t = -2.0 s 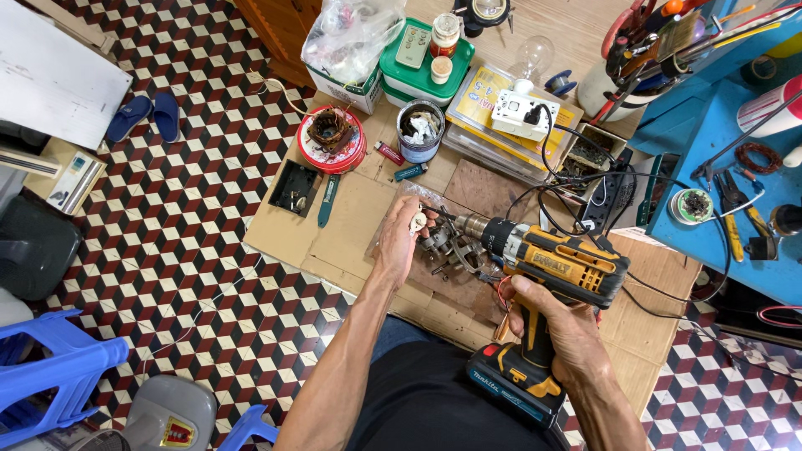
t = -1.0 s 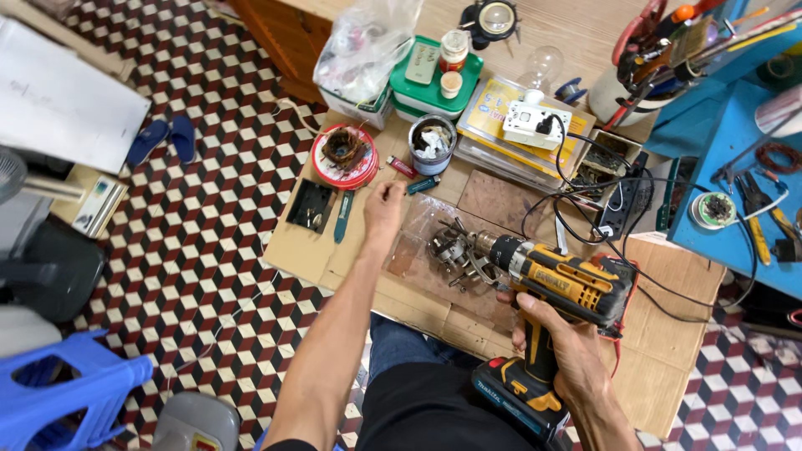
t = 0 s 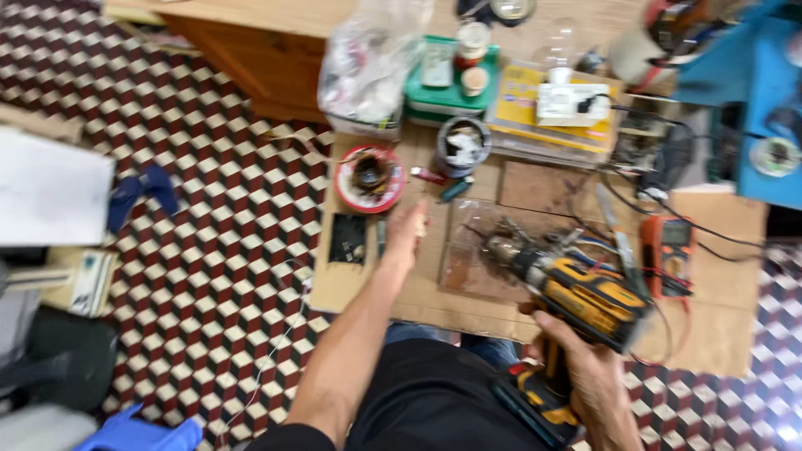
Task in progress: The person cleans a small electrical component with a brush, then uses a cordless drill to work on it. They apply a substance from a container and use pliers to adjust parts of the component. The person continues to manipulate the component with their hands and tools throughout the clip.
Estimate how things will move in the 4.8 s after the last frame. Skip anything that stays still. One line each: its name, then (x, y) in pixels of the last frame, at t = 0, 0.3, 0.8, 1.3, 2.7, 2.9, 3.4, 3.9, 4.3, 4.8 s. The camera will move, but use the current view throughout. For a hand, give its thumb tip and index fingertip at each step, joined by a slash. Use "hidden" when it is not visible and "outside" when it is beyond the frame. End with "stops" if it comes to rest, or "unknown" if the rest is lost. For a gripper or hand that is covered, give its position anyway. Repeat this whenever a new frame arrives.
yellow and black cordless drill: (571, 313) (570, 317) (516, 307) (468, 306) (458, 299) (458, 299) (461, 298) (457, 295) (457, 297) (493, 297)
small round white and brown electrical switch: (419, 225) (373, 247) (361, 248) (359, 240) (358, 238) (357, 237) (356, 235) (356, 235) (355, 235) (348, 236)
left hand: (423, 204)/(424, 213) (366, 228)/(374, 233) (346, 232)/(363, 233) (341, 226)/(357, 223) (335, 223)/(356, 219) (333, 223)/(355, 218) (332, 222)/(355, 217) (332, 222)/(354, 216) (332, 223)/(352, 216) (337, 219)/(344, 218)
right hand: (542, 317)/(537, 300) (542, 317)/(538, 302) (488, 321)/(481, 311) (443, 322)/(439, 313) (432, 316)/(442, 329) (432, 316)/(442, 329) (432, 315)/(441, 323) (431, 313)/(439, 324) (429, 311)/(438, 319) (465, 310)/(465, 309)

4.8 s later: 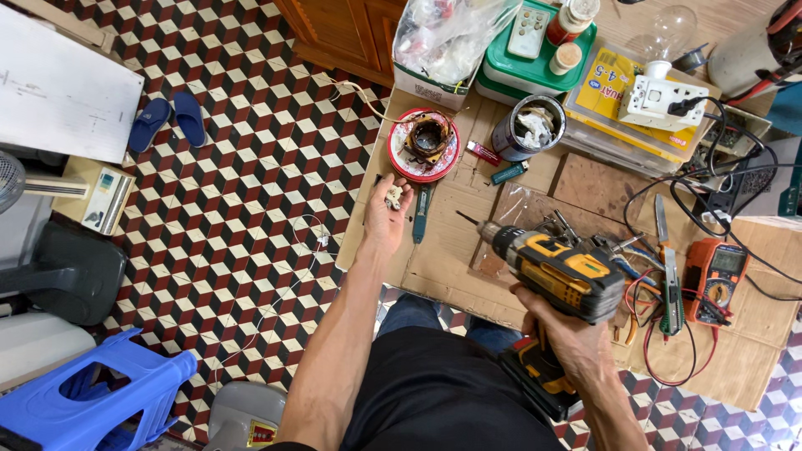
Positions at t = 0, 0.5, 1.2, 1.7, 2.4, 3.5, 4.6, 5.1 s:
yellow and black cordless drill: (553, 286) (629, 318) (737, 406) (769, 385) (762, 357) stops
small round white and brown electrical switch: (393, 197) (393, 194) (543, 246) (762, 339) (801, 328) (459, 233) hidden (361, 247)
left hand: (386, 177)/(392, 177) (386, 178)/(392, 175) (542, 226)/(551, 232) (769, 320)/(770, 322) (800, 303)/(800, 295) (444, 218)/(450, 208) (365, 186)/(373, 181) (342, 238)/(356, 228)
right hand: (521, 294)/(518, 293) (600, 321)/(589, 310) (746, 403)/(732, 382) (775, 381)/(753, 362) outside (482, 238)/(478, 239) (464, 252)/(463, 243) (406, 238)/(408, 225)

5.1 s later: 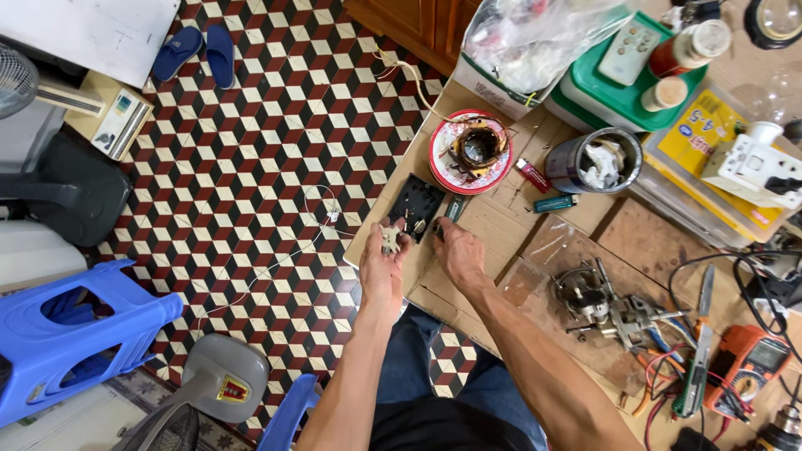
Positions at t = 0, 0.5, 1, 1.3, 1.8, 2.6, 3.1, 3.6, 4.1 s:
small round white and brown electrical switch: (390, 239) (382, 243) (378, 244) (378, 240) (393, 240) (620, 275) (696, 329) (756, 366) (786, 371)
left hand: (373, 226)/(388, 218) (363, 232)/(379, 225) (362, 230)/(381, 225) (357, 229)/(381, 220) (378, 238)/(395, 221) (604, 261)/(622, 254) (670, 321)/(690, 298) (748, 368)/(763, 335) (794, 419)/(800, 354)
right hand: (434, 238)/(440, 225) (437, 238)/(441, 234) (452, 224)/(450, 222) (453, 233)/(441, 227) (448, 215)/(443, 205) (614, 310)/(645, 266) (706, 364)/(734, 333) (757, 395)/(772, 358) outside/(781, 336)

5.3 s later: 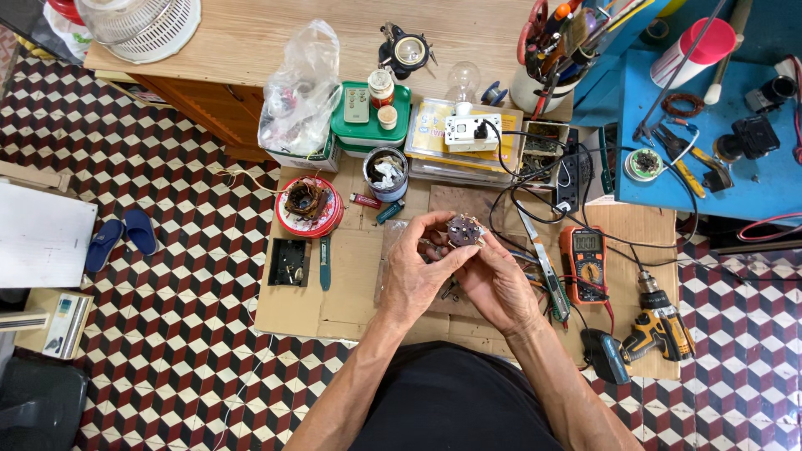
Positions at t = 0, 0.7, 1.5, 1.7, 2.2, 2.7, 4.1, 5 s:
small round white and brown electrical switch: (462, 232) (440, 253) (461, 256) (470, 258) (452, 274) (441, 279) (462, 236) (454, 243)
left hand: (472, 251)/(453, 218) (446, 255)/(440, 248) (453, 255)/(459, 250) (460, 259)/(466, 252) (446, 268)/(452, 264) (431, 275)/(437, 266) (447, 222)/(464, 227) (435, 232)/(452, 235)
right hand: (481, 241)/(464, 220) (459, 276)/(456, 254) (589, 305)/(582, 308) (594, 301)/(589, 302) (621, 313)/(628, 305) (596, 279)/(598, 276) (503, 222)/(505, 207) (524, 62)/(530, 62)

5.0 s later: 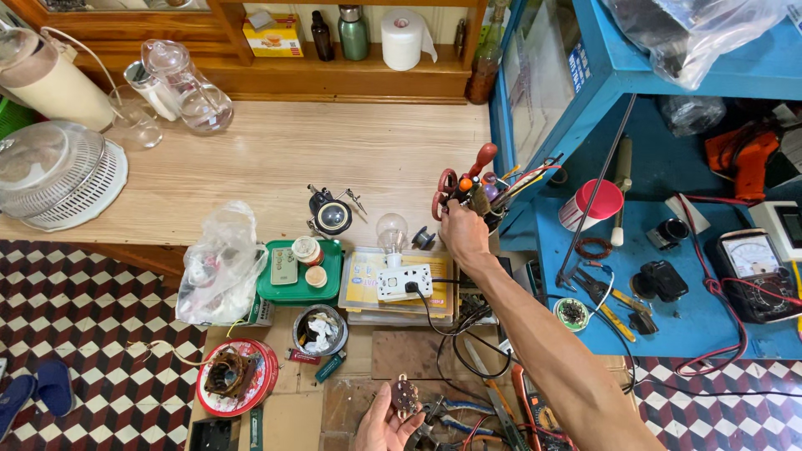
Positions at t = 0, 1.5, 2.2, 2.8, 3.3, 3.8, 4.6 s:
small round white and brown electrical switch: (403, 396) (401, 392) (400, 392) (417, 408) (424, 417) outside outside
left hand: (381, 388)/(401, 383) (380, 380)/(401, 378) (378, 383)/(399, 380) (396, 397)/(415, 399) (404, 406)/(422, 410) outside outside
right hand: (444, 214)/(450, 212) (446, 202)/(449, 207) (460, 229)/(458, 233) (501, 324)/(492, 313) (489, 361)/(483, 358) (365, 408)/(369, 416) (264, 426)/(251, 407)

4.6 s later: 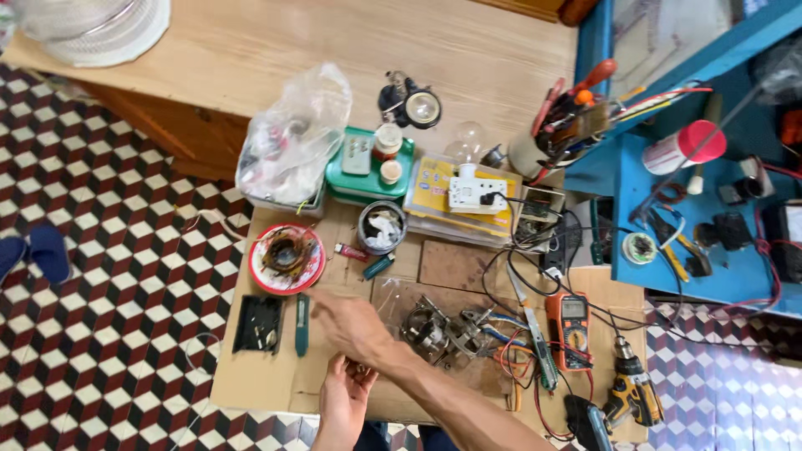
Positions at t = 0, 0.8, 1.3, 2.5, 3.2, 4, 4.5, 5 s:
small round white and brown electrical switch: (356, 368) hidden hidden (509, 124) hidden hidden hidden (460, 324)
screwdriver with black and red handle: hidden hidden hidden hidden (549, 102) (610, 42) (595, 225) (538, 400)
white cup full of tools: (554, 140) (554, 140) (541, 129) (540, 141) (541, 139) (543, 133) (554, 148) (554, 148)
left hand: (339, 351)/(354, 345) (516, 130)/(498, 123) (532, 101)/(518, 82) (526, 114)/(519, 106) (548, 105)/(544, 90) (603, 53)/(596, 41) (529, 242)/(526, 238) (441, 304)/(458, 295)
right hand: (327, 314)/(312, 296) (553, 163)/(558, 147) (555, 150)/(560, 130) (570, 151)/(571, 141) (565, 158)/(572, 145) (585, 134)/(593, 123) (584, 233)/(570, 219) (543, 417)/(549, 390)

